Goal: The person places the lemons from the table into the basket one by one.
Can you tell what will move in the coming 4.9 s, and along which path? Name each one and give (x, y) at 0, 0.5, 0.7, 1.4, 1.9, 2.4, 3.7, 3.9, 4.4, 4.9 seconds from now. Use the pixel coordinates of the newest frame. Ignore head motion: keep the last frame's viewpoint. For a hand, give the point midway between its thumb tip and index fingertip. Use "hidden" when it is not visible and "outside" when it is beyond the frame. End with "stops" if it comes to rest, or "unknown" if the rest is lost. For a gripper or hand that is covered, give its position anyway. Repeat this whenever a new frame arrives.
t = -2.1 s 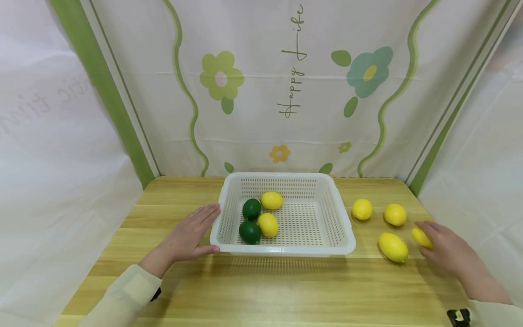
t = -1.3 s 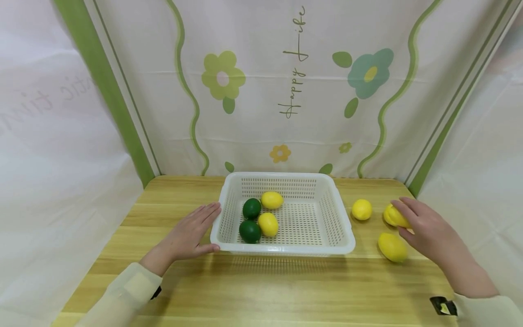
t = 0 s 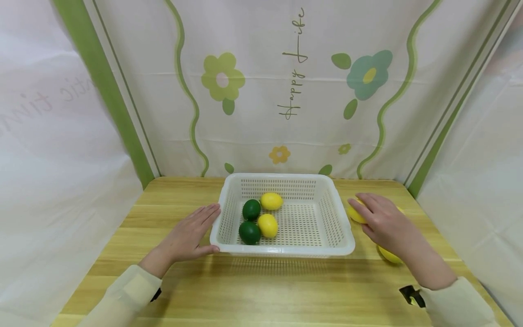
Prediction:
yellow lemon: (359, 212) (347, 212) (342, 213) (322, 216) (311, 218) (304, 220) (298, 224) (298, 224) (298, 224) (295, 214)
right hand: (359, 213) (345, 212) (340, 212) (320, 217) (308, 221) (300, 221) (293, 228) (293, 228) (294, 228) (297, 226)

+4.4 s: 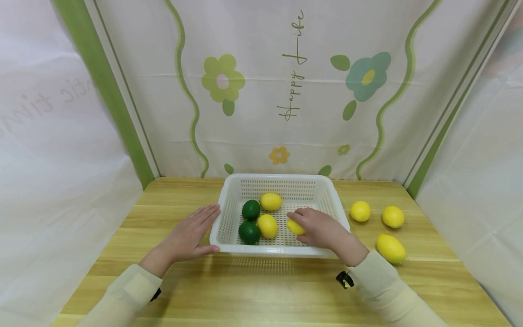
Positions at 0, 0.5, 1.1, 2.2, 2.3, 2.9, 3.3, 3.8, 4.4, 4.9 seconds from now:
yellow lemon: (297, 224) (294, 214) (308, 206) stops
right hand: (293, 228) (296, 226) (298, 225) (308, 220) (311, 220) (330, 215) (347, 214) (365, 216) (384, 228) (387, 235)

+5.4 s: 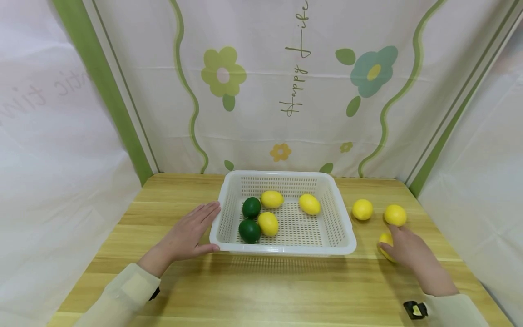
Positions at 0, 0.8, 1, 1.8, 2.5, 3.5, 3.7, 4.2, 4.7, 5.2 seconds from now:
yellow lemon: (392, 247) (391, 246) (391, 246) (390, 245) (390, 242) (384, 225) (382, 221) (374, 214) (368, 211) (364, 208)
right hand: (387, 236) (385, 240) (384, 242) (384, 242) (384, 242) (378, 226) (376, 222) (369, 215) (364, 213) (359, 211)

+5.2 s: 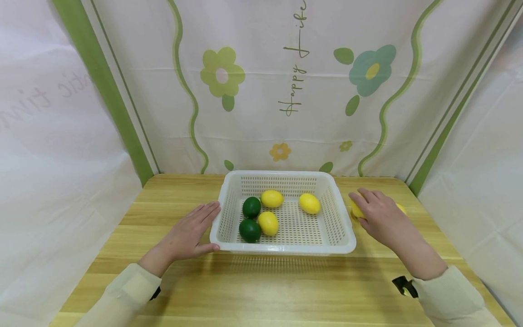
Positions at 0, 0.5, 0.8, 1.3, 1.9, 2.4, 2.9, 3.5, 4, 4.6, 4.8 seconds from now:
yellow lemon: (363, 207) (354, 205) (348, 204) (342, 206) (331, 209) (320, 211) (312, 212) (307, 214) (303, 216) stops
right hand: (358, 210) (348, 206) (344, 205) (336, 207) (325, 210) (315, 213) (307, 215) (300, 217) (297, 218) (297, 223) (298, 225)

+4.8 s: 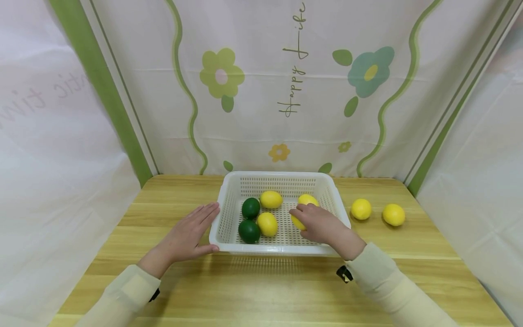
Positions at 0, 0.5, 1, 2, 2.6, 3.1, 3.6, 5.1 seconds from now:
yellow lemon: (304, 220) (305, 222) (307, 224) (310, 233) stops
right hand: (297, 225) (299, 227) (302, 230) (306, 223) (315, 215) (323, 209) (344, 194) (360, 199)

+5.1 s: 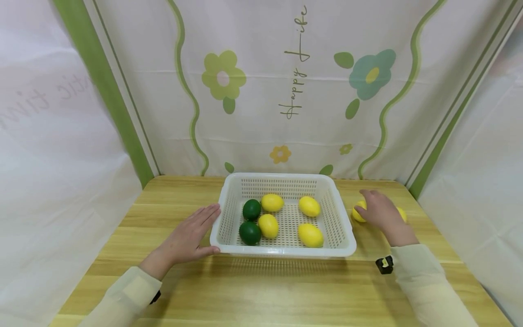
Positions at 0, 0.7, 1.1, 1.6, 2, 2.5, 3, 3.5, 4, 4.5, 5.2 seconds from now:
yellow lemon: (362, 212) (362, 210) (362, 210) (362, 212) (361, 212) (361, 212) (361, 212) (361, 212) (363, 208) (363, 205) (362, 200)
right hand: (361, 201) (356, 205) (355, 206) (355, 208) (355, 209) (355, 209) (354, 210) (355, 210) (356, 208) (358, 205) (355, 199)

